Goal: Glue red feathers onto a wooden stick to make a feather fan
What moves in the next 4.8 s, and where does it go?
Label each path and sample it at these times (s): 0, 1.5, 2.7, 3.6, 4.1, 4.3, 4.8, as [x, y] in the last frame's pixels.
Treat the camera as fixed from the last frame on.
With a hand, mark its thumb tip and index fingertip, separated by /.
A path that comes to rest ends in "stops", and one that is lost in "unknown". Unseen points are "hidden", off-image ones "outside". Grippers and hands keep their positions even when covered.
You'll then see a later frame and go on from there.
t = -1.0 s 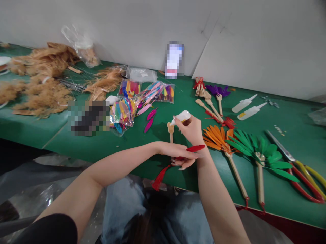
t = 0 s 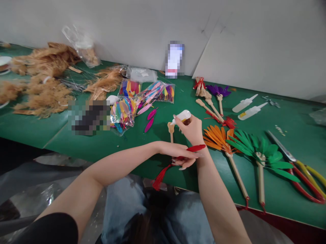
right hand: [175, 117]/[180, 122] [176, 116]/[181, 123] [175, 118]/[182, 125] [174, 120]/[182, 126] [174, 120]/[182, 126] [175, 120]/[183, 125] [172, 123]/[181, 127]

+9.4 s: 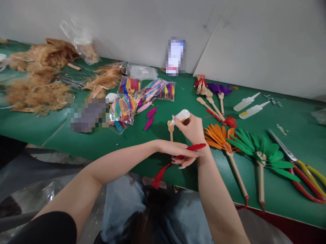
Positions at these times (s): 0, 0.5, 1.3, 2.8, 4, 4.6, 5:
white glue bottle with yellow label: [182, 117] [187, 114] [185, 115] [183, 116] [183, 118] [204, 110] [215, 103]
right hand: [174, 117]/[181, 122] [177, 115]/[181, 119] [175, 115]/[179, 119] [175, 117]/[180, 122] [174, 120]/[182, 124] [199, 107]/[196, 109] [231, 102]/[210, 104]

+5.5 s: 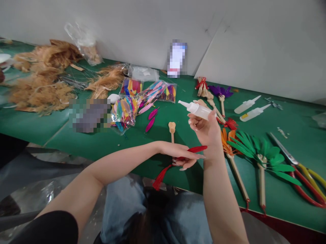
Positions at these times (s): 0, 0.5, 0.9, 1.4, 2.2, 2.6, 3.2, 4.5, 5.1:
white glue bottle with yellow label: [199, 110] [197, 107] [205, 104] [195, 107] [176, 111] [177, 110] [180, 110] stops
red feather: [197, 149] [196, 149] [196, 149] [196, 150] [196, 150] [196, 148] [168, 97] [154, 109] [174, 154]
left hand: [204, 157]/[185, 167] [205, 157]/[185, 167] [205, 158]/[184, 168] [205, 158]/[185, 168] [205, 159]/[184, 169] [205, 155]/[185, 169] [180, 101]/[174, 101] [159, 113]/[161, 109] [176, 161]/[175, 144]
right hand: [210, 109]/[191, 107] [203, 111]/[192, 106] [204, 107]/[196, 103] [189, 109]/[190, 104] [183, 114]/[182, 117] [183, 115]/[183, 117] [184, 116]/[184, 118] [182, 139]/[176, 127] [180, 138]/[172, 128]

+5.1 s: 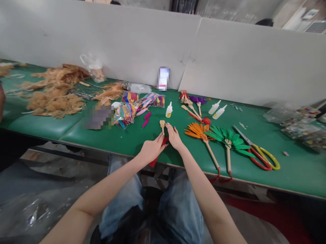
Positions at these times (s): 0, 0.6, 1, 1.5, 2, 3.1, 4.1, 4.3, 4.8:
red feather: [165, 141] [166, 141] [165, 142] [161, 135] [152, 110] [178, 116] [178, 113] [178, 113] [176, 116]
left hand: [166, 145]/[165, 135] [166, 145]/[164, 135] [166, 144]/[164, 135] [163, 137]/[164, 135] [153, 97]/[159, 108] [159, 101]/[160, 108] [168, 120]/[166, 123] [168, 120]/[166, 123] [164, 108]/[163, 115]
right hand: [168, 130]/[163, 124] [171, 126]/[164, 123] [176, 121]/[171, 120] [168, 120]/[168, 119] [171, 111]/[170, 115] [170, 115]/[169, 121] [171, 112]/[169, 118] [172, 112]/[172, 120] [172, 115]/[175, 124]

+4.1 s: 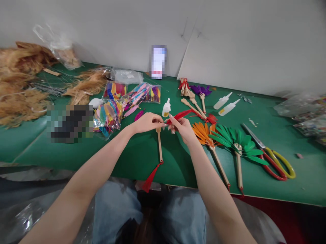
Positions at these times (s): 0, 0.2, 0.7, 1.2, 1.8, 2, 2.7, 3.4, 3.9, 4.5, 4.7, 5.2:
red feather: [178, 117] [179, 117] [176, 120] [178, 117] [178, 118] [176, 116] [174, 117] [174, 119] [174, 121] stops
left hand: [165, 125]/[163, 128] [165, 125]/[163, 128] [160, 110]/[159, 117] [163, 117]/[163, 122] [169, 128]/[166, 132] [167, 130]/[164, 132] [167, 132]/[161, 134] [163, 115]/[162, 124] [158, 109]/[157, 117] [159, 111]/[158, 118] stops
right hand: [169, 116]/[167, 123] [170, 116]/[171, 125] [170, 118]/[174, 129] [172, 117]/[172, 123] [174, 117]/[171, 121] [172, 117]/[168, 116] [168, 118]/[169, 125] [169, 119]/[171, 128] [169, 120]/[171, 128] [167, 121]/[169, 129] stops

